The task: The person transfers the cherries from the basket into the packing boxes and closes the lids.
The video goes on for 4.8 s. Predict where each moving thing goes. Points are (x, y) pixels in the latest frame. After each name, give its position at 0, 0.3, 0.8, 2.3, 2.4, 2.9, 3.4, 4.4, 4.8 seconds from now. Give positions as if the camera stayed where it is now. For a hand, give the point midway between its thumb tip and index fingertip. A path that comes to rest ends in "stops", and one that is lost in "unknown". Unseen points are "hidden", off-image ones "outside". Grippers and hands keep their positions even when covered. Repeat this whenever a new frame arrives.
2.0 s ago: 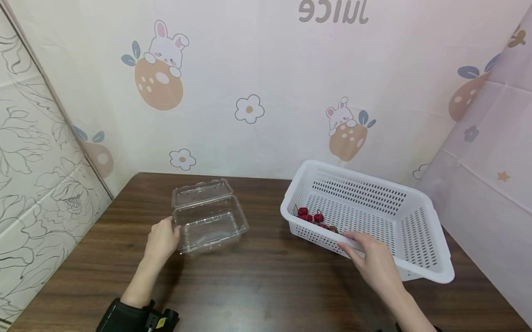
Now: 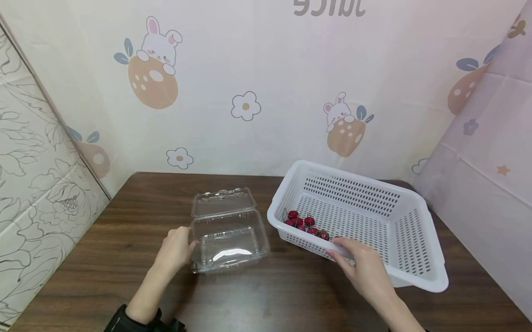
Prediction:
pair of red cherries: (338, 239) (338, 239) (338, 239) hidden hidden hidden (327, 237) (331, 229) (327, 222)
left hand: (202, 242) (203, 242) (197, 225) (200, 234) stops
right hand: (339, 249) (339, 250) (343, 236) (331, 232) (332, 233) (334, 237) (337, 235) (340, 219) (338, 213)

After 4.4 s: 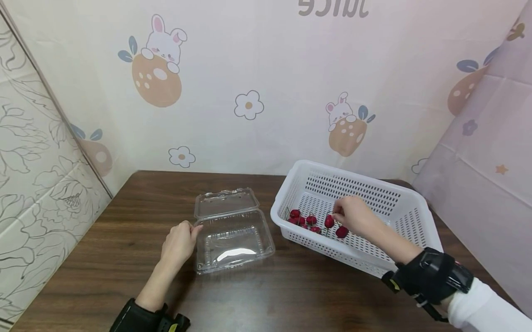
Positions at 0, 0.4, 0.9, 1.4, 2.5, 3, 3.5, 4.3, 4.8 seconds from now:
pair of red cherries: (336, 227) (332, 220) (320, 218) (302, 225) (256, 235) (246, 241) (245, 248) (244, 254) (246, 254)
right hand: (343, 218) (341, 211) (331, 211) (316, 218) (266, 230) (253, 236) (251, 241) (250, 249) (251, 243)

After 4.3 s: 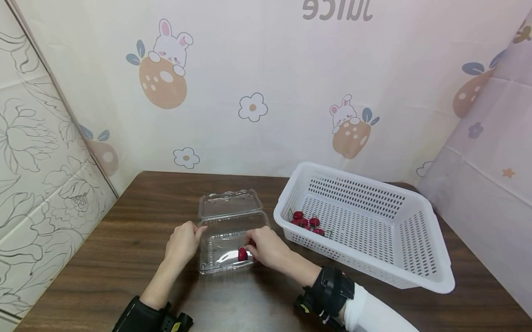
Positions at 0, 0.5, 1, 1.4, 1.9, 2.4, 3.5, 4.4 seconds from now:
right hand: (253, 249) (254, 244) (257, 244) (264, 246) (283, 244) (308, 241) (335, 223) (336, 228)

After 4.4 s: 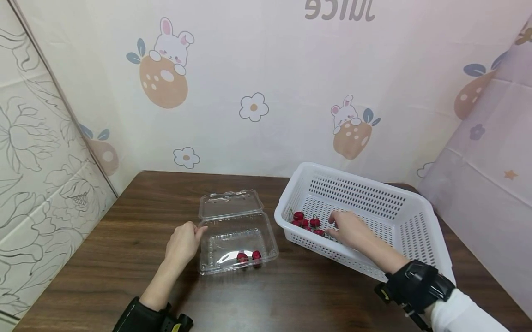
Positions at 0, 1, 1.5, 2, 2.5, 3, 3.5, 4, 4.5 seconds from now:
pair of red cherries: hidden (331, 237) (329, 237) (329, 233) (323, 223) (304, 217) (273, 216) (253, 226) (240, 230)
right hand: (337, 229) (339, 234) (339, 232) (341, 225) (335, 218) (317, 212) (285, 212) (261, 221) (247, 228)

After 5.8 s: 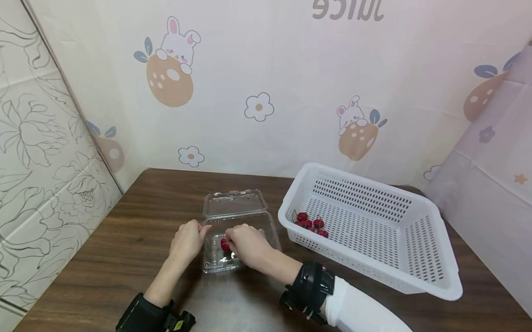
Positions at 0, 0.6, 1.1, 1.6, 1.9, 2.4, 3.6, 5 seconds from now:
right hand: (237, 246) (234, 255) (235, 256) (240, 255) (250, 259) (265, 259) (317, 213) (323, 214)

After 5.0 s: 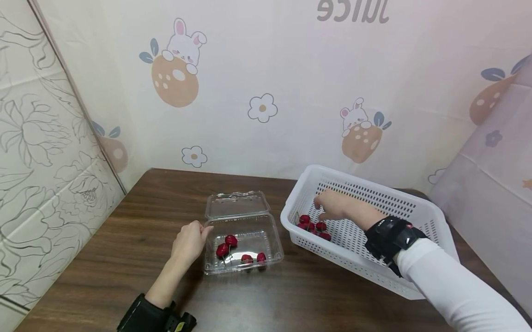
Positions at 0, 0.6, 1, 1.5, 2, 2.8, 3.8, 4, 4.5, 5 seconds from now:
pair of red cherries: (323, 231) (323, 231) (322, 229) (326, 227) (323, 221) (314, 211) (289, 213) (283, 215) (269, 221) (261, 231)
right hand: (326, 216) (325, 221) (329, 222) (330, 219) (328, 211) (320, 201) (299, 205) (292, 208) (276, 213) (266, 225)

